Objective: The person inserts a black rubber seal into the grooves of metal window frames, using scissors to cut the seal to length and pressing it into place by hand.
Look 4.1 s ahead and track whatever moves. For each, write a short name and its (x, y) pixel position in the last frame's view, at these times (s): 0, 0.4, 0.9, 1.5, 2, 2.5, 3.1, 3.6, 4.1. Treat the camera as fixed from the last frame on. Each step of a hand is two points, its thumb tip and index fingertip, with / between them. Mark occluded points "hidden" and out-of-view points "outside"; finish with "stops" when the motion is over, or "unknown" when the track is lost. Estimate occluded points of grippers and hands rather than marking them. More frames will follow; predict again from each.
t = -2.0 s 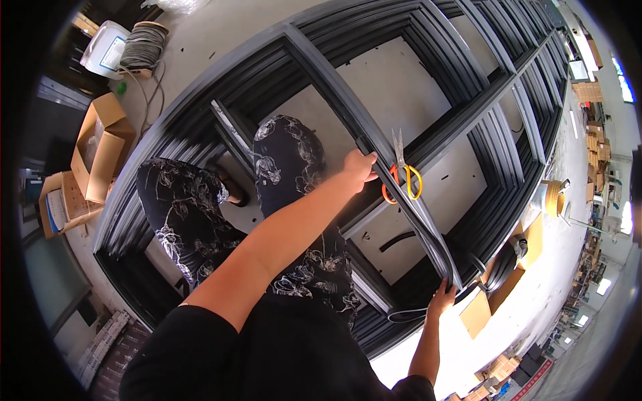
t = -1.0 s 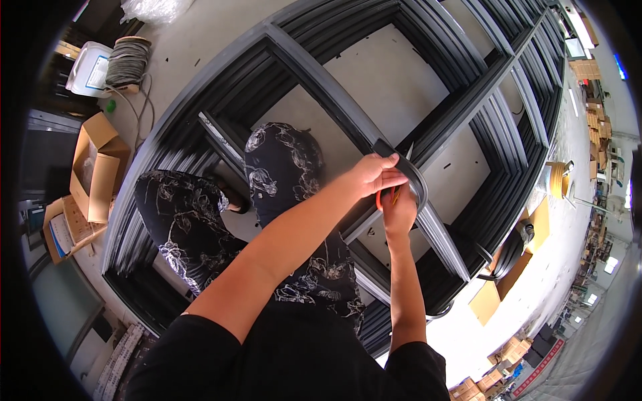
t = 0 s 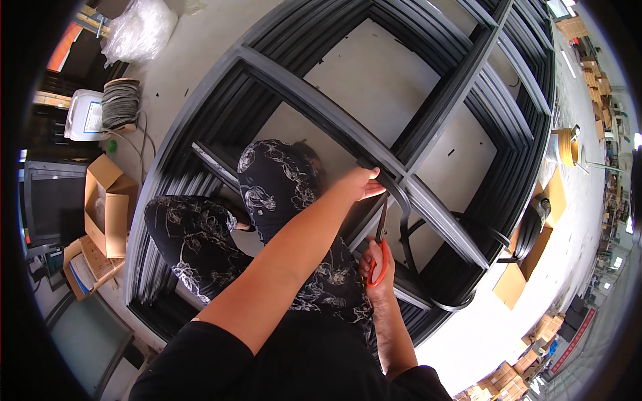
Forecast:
orange and yellow handled scissors: (379, 244) (380, 238) (379, 228) (376, 219) (376, 217) (374, 222) (372, 217) (373, 220) (374, 213)
right hand: (373, 242)/(372, 240) (378, 234)/(369, 235) (379, 221)/(367, 227) (378, 208)/(368, 221) (379, 206)/(365, 214) (384, 208)/(369, 215) (379, 206)/(365, 213) (378, 208)/(365, 214) (379, 200)/(366, 207)

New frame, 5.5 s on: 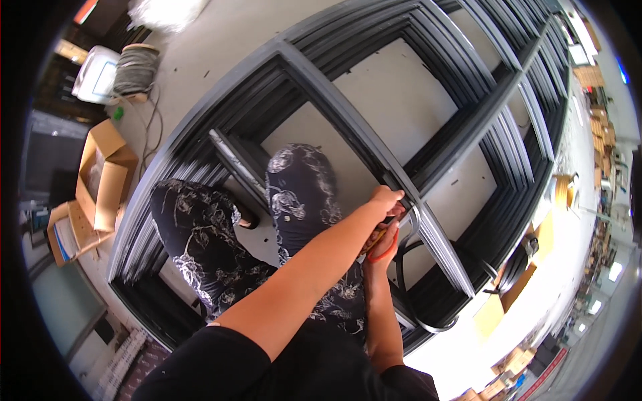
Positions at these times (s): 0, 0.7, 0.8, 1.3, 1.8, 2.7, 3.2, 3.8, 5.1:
orange and yellow handled scissors: (386, 236) (384, 235) (383, 235) (415, 244) (411, 240) (313, 288) (325, 284) (330, 290) (312, 276)
long black rubber seal strip: (403, 251) (420, 252) (420, 254) (284, 376) stops
cut length of black rubber seal: hidden hidden hidden (385, 185) (363, 213) (268, 260) (252, 260) (233, 286) (211, 252)
left hand: (403, 191)/(400, 198) (390, 186)/(390, 191) (390, 186)/(390, 192) (389, 183)/(390, 183) (356, 229)/(370, 217) (270, 272)/(278, 255) (252, 272)/(261, 253) (230, 298)/(235, 288) (211, 262)/(214, 248)
right hand: (399, 224)/(381, 225) (390, 221)/(377, 227) (388, 222)/(376, 230) (418, 232)/(408, 236) (408, 231)/(404, 225) (299, 314)/(302, 278) (309, 306)/(318, 277) (334, 326)/(332, 287) (300, 310)/(309, 268)

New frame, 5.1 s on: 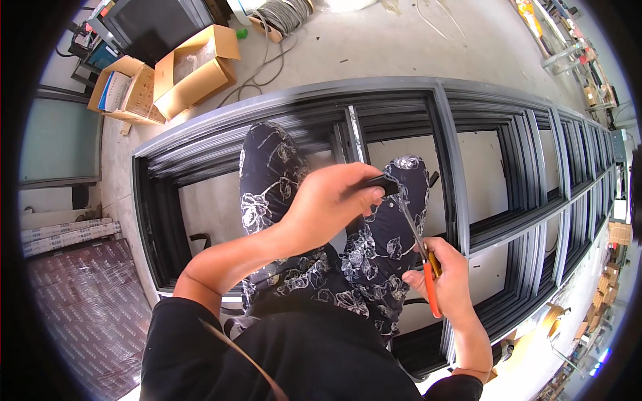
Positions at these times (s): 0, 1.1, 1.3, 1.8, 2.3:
orange and yellow handled scissors: (423, 254) (456, 219) (434, 214) (503, 256) (413, 267)
cut length of black rubber seal: (379, 185) (383, 208) (385, 223) (377, 221) (382, 226)
left hand: (378, 192)/(380, 186) (383, 214)/(383, 224) (387, 229)/(382, 241) (384, 230)/(380, 248) (387, 231)/(392, 237)
right hand: (395, 279)/(420, 247) (430, 234)/(437, 215) (399, 236)/(412, 212) (500, 252)/(497, 245) (386, 284)/(409, 254)

